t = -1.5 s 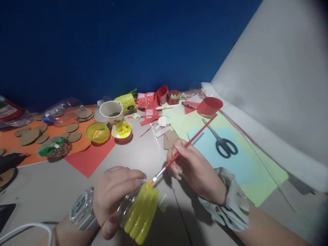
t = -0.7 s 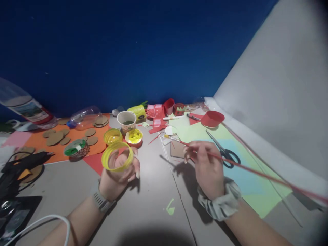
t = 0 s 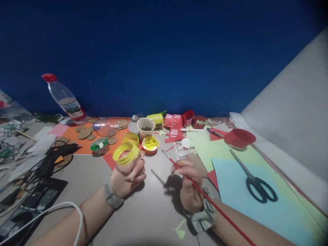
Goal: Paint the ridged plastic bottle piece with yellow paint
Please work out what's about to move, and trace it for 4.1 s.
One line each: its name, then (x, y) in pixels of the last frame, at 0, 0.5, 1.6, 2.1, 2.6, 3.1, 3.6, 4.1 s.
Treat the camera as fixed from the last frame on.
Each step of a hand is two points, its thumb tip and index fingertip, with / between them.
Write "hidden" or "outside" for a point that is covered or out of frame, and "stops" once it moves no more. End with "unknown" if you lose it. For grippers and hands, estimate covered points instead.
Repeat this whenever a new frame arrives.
ridged plastic bottle piece, partly yellow: (127, 157) (136, 162) (137, 161) (137, 160) (138, 160) (136, 159) stops
paintbrush with red handle: (195, 184) (188, 186) (181, 191) (186, 181) (182, 188) (182, 186) (181, 184) (184, 181)
left hand: (139, 156)/(141, 156) (147, 155)/(148, 168) (147, 154)/(153, 161) (147, 156)/(152, 161) (145, 151)/(152, 161) (146, 154)/(150, 159) stops
right hand: (185, 179)/(176, 172) (182, 189)/(171, 179) (185, 200)/(171, 196) (184, 184)/(173, 180) (182, 192)/(170, 190) unknown

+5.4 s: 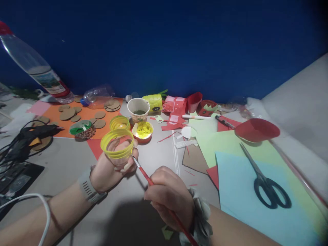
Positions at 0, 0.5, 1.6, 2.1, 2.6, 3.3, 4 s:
paintbrush with red handle: (161, 197) (160, 198) (159, 199) (167, 194) (159, 197) (158, 201) (175, 188)
left hand: (129, 138)/(134, 148) (126, 136)/(129, 153) (128, 138)/(136, 148) (129, 141)/(134, 147) (131, 142)/(135, 148) (132, 147)/(136, 150) (132, 146)/(127, 154)
right hand: (153, 208)/(148, 205) (152, 201)/(148, 207) (148, 207)/(140, 204) (156, 190)/(149, 199) (150, 195)/(149, 207) (148, 208)/(138, 206) (165, 187)/(154, 190)

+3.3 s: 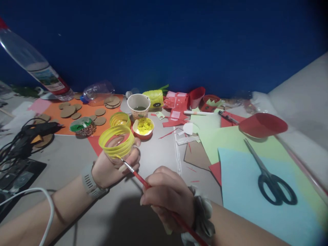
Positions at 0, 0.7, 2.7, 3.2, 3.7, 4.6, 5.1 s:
paintbrush with red handle: (159, 197) (177, 184) (182, 180) (169, 193) stops
left hand: (133, 143)/(137, 146) (132, 142)/(127, 150) (133, 141)/(131, 149) (131, 139)/(137, 144) (131, 137)/(136, 144) (131, 140)/(130, 150) (131, 137)/(130, 148)
right hand: (149, 204)/(139, 202) (167, 183)/(156, 186) (168, 171)/(158, 177) (154, 197)/(149, 203) (157, 189)/(146, 195) (154, 191)/(153, 199) (157, 195)/(145, 195)

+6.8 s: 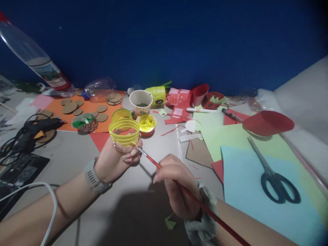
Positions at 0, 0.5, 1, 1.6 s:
paintbrush with red handle: (177, 183) (174, 186) (169, 191) (177, 183)
left hand: (135, 137)/(133, 141) (133, 129)/(136, 142) (130, 128)/(137, 141) (136, 135)/(137, 139)
right hand: (166, 180)/(154, 184) (161, 181)/(163, 194) (159, 198)/(158, 205) (165, 182)/(157, 186)

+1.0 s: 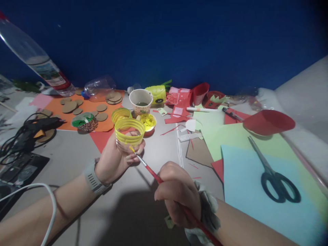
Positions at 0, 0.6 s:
paintbrush with red handle: (169, 191) (177, 183)
left hand: (130, 128)/(137, 140) (136, 134)/(137, 139)
right hand: (159, 198)/(158, 206) (165, 182)/(157, 186)

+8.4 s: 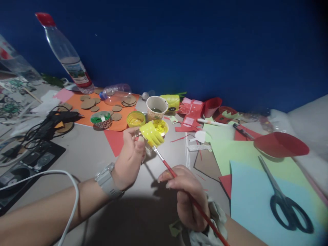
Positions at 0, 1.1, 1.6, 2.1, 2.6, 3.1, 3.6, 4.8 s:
paintbrush with red handle: (182, 187) (178, 187) (174, 186) (174, 190) (174, 186) (172, 188) (168, 189) (172, 189)
left hand: (142, 135)/(141, 134) (143, 139)/(144, 133) (136, 132)/(140, 132) (142, 140)/(145, 133) (130, 129)/(140, 134) (133, 128)/(145, 137) (131, 119)/(150, 136) (140, 125)/(150, 145)
right hand: (179, 193)/(166, 187) (177, 191)/(163, 191) (172, 187)/(165, 196) (169, 190)/(162, 197) (170, 186)/(164, 193) (168, 187)/(159, 193) (160, 199)/(160, 202) (170, 194)/(162, 196)

